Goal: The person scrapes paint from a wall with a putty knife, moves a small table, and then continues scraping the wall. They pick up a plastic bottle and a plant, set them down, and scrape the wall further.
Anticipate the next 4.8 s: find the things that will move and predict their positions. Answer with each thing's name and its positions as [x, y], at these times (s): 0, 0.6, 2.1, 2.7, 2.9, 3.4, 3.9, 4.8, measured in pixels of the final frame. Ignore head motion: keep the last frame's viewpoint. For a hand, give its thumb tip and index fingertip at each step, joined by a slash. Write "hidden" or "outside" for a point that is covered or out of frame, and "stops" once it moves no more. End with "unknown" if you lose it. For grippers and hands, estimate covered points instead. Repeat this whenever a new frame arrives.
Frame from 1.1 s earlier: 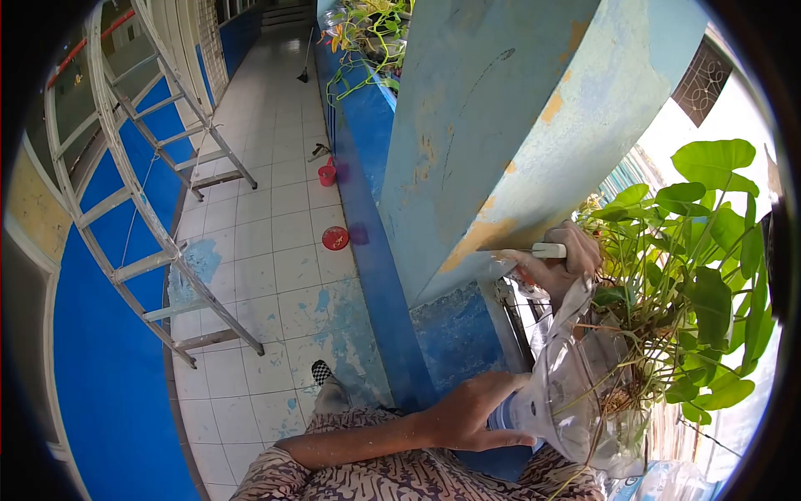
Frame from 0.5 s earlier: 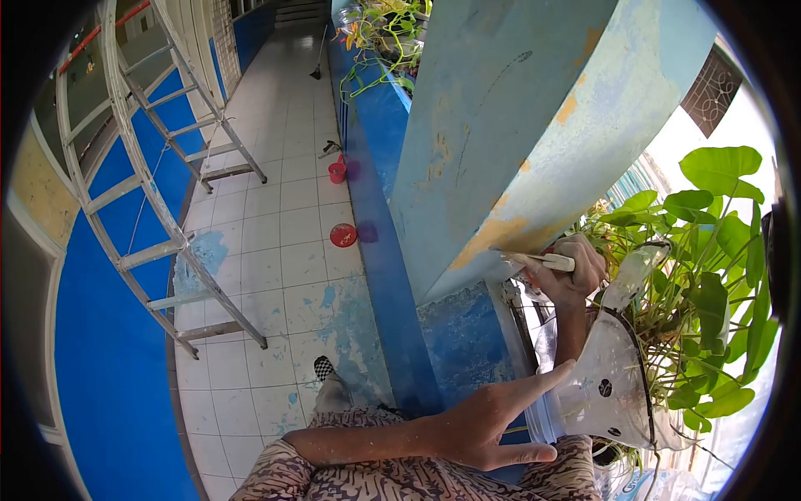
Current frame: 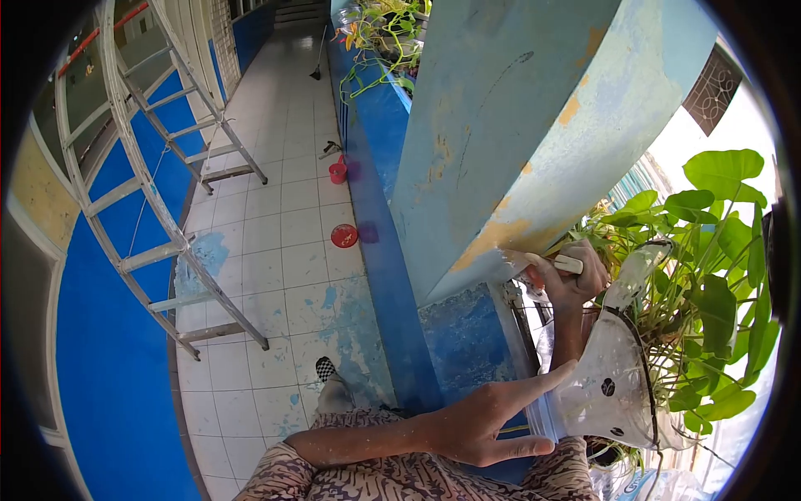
wide paint scraper: [546, 261] [534, 262] [495, 281] [474, 290] [505, 277] [529, 243] [513, 251] [511, 246]
clear cut plastic bottle planter: [609, 382] [642, 375] [648, 361] stops
left hand: [548, 448]/[567, 360] [590, 447]/[594, 340] [596, 432]/[598, 340] [599, 437]/[597, 345] [597, 432]/[596, 340] [592, 432]/[596, 339] [597, 436]/[602, 340] [602, 435]/[603, 329]
right hand: [520, 256]/[560, 259] [519, 254]/[552, 258] [496, 283]/[529, 280] [472, 291]/[502, 285] [493, 278]/[533, 275] [517, 226]/[553, 236] [506, 240]/[539, 240] [509, 225]/[542, 232]

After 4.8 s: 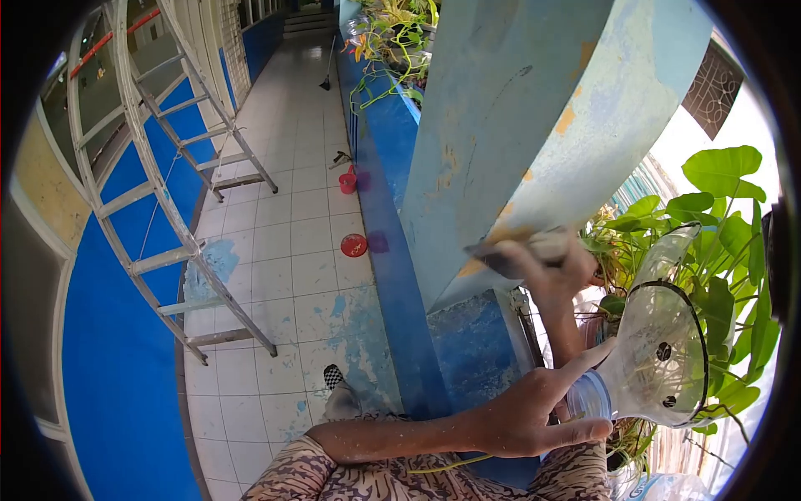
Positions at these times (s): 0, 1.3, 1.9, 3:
wide paint scraper: [516, 250] [483, 405] [400, 365] [449, 287]
clear cut plastic bottle planter: [647, 357] [680, 328] [686, 354] [684, 351]
left hand: [604, 430]/[605, 328] [652, 307]/[645, 329] [710, 294]/[683, 351] [714, 284]/[701, 302]
right hand: [513, 230]/[545, 237] [529, 371]/[541, 362] [445, 369]/[433, 356] [415, 313]/[477, 293]

